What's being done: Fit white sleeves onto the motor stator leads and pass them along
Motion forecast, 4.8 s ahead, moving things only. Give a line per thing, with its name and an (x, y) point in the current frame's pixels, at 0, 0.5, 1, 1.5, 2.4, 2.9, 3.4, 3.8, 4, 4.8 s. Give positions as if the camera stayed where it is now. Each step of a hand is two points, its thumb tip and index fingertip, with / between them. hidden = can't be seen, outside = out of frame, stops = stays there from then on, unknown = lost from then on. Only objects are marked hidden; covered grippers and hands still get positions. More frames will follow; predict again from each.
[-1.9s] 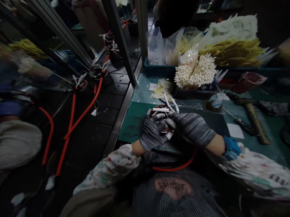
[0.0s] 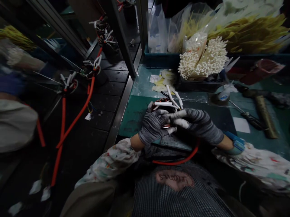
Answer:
thin white cable tie: hidden (179, 119) (182, 112) (186, 104) stops
thin white cable tie: hidden hidden hidden hidden hidden (179, 134) (171, 131) (164, 129) (165, 129) (170, 126)
left hand: (175, 127)/(171, 121) (174, 125)/(173, 121) (162, 123)/(165, 120) (164, 128)/(165, 122) (171, 130)/(164, 122) (168, 130)/(165, 123) (166, 130)/(164, 124) (167, 129)/(164, 124) (168, 129)/(165, 123) (167, 129)/(165, 126)
right hand: (174, 121)/(171, 119) (173, 128)/(167, 128) (174, 110)/(174, 98) (168, 104)/(164, 97) unknown

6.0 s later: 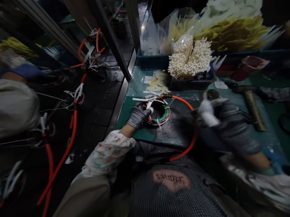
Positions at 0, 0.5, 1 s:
motor stator with white sleeves and orange cable: (157, 113) (164, 129) (165, 128)
small plastic glue bottle: (206, 109) (180, 143) (185, 141)
thin white cable tie: hidden (190, 140) (191, 133)
thin white cable tie: (159, 124) (172, 154) (172, 153)
left hand: (153, 109)/(156, 96) (162, 133)/(166, 121) (166, 133)/(169, 120)
right hand: (200, 109)/(202, 108) (176, 146)/(172, 137) (182, 141)/(180, 134)

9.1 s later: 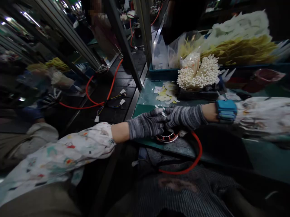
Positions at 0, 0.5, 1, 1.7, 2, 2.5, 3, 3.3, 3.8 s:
small green circuit board: hidden hidden hidden hidden (199, 147) (213, 143) (195, 112) hidden hidden
left hand: (160, 131)/(164, 130) (155, 131)/(159, 134) (182, 128)/(183, 116) (192, 136)/(197, 116) (194, 129)/(200, 127) (197, 143)/(190, 129) (155, 111)/(161, 110) (169, 104)/(166, 102) (157, 93)/(158, 91)
right hand: (173, 134)/(170, 131) (174, 130)/(172, 132) (207, 132)/(202, 124) (198, 137)/(199, 136) (198, 146)/(203, 129) (201, 143)/(198, 136) (191, 118)/(184, 118) (171, 132)/(167, 128) (181, 130)/(178, 125)

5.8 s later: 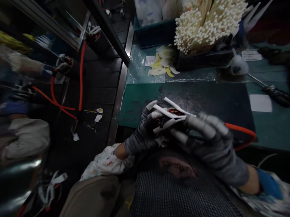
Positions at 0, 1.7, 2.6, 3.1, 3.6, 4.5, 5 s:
motor stator with white sleeves and orange cable: (169, 122) (184, 116) (166, 104) (169, 104) (169, 104) (164, 105) (166, 103)
thin white cable tie: hidden hidden hidden (210, 111) (181, 129) (175, 116) (178, 110)
small green circuit board: hidden hidden (154, 105) (176, 111) (177, 112) (175, 111) (174, 111)
left hand: (164, 136)/(164, 114) (184, 126)/(186, 100) (164, 119)/(171, 111) (176, 120)/(172, 113) (176, 120)/(172, 113) (178, 120)/(170, 116) (175, 119)/(173, 115)
right hand: (177, 135)/(170, 129) (185, 120)/(180, 105) (207, 42)/(213, 31) (237, 73)/(244, 68) (196, 138)/(185, 135) (174, 106)/(173, 106) (177, 124)/(174, 123)

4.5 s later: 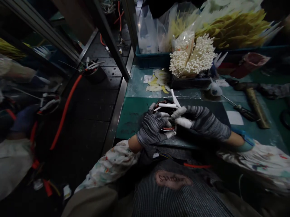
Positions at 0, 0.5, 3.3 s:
thin white cable tie: (175, 127) (176, 122) (184, 106)
left hand: (176, 131)/(168, 127) (174, 130)/(171, 127) (167, 132)/(164, 125)
right hand: (173, 118)/(172, 118) (177, 135)/(173, 134) (190, 148)/(175, 149)

